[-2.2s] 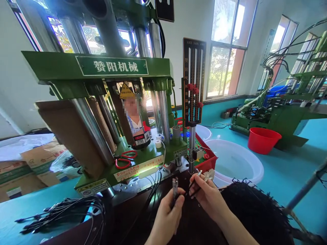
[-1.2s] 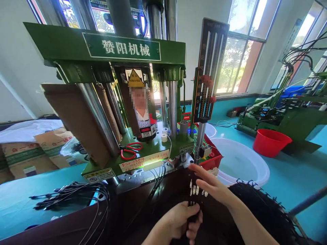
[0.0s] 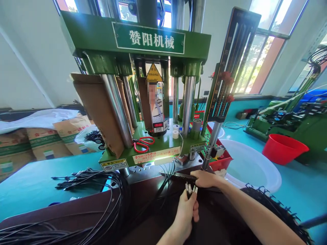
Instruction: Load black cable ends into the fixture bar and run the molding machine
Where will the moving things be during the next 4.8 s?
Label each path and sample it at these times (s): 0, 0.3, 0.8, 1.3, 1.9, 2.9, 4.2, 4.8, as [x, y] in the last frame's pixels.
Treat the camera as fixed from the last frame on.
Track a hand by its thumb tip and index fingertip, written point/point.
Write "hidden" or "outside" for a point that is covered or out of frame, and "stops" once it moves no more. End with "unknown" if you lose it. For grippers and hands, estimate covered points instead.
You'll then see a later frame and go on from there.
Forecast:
bunch of black cables with bare metal plugs: [191, 195] [197, 199] [200, 199] [198, 197] [195, 196] [192, 195] [170, 188] [192, 192]
metal fixture bar: [185, 176] [196, 178] [203, 182] [207, 184] [198, 183] [202, 187] [207, 183] [202, 186]
left hand: [198, 187]/[194, 194] [208, 193]/[202, 200] [212, 197]/[204, 201] [205, 189]/[200, 198] [206, 192]/[199, 200] [201, 193]/[198, 198] [174, 173]/[180, 176] [196, 186]/[196, 194]
right hand: [199, 184]/[195, 183] [210, 195]/[210, 201] [211, 193]/[204, 191] [214, 193]/[208, 185] [209, 199]/[203, 186] [212, 197]/[204, 189] [217, 193]/[210, 185] [213, 198]/[204, 189]

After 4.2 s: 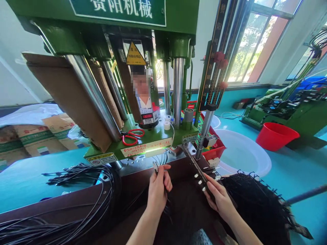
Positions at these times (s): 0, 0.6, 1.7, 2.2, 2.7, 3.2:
bunch of black cables with bare metal plugs: [160, 178] [183, 181] [179, 185] [179, 186] [179, 186] [178, 190]
metal fixture bar: [198, 171] [193, 174] [188, 176] stops
left hand: [163, 165]/[170, 167] [187, 175]/[188, 183] [176, 171]/[172, 179] [181, 174]/[178, 181] [170, 169]/[172, 183] [173, 169]/[172, 184]
right hand: [207, 181]/[201, 173] [203, 185]/[196, 178] [201, 188]/[194, 180] stops

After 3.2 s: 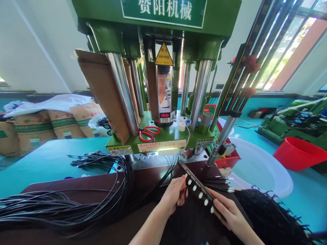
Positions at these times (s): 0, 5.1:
bunch of black cables with molded plugs: [171, 167] [168, 156]
left hand: [186, 172]/[184, 188] [174, 154]/[178, 157]

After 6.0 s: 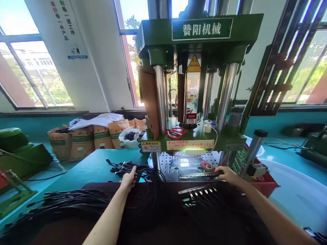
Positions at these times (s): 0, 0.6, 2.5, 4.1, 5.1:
bunch of black cables with bare metal plugs: [200, 200] [200, 200] [193, 177] [195, 176] [192, 175]
metal fixture bar: [200, 176] [195, 180] stops
left hand: [137, 166]/[136, 176] [216, 233]/[207, 228] [189, 158]/[190, 163] [186, 157]/[187, 157] [188, 156]/[189, 157]

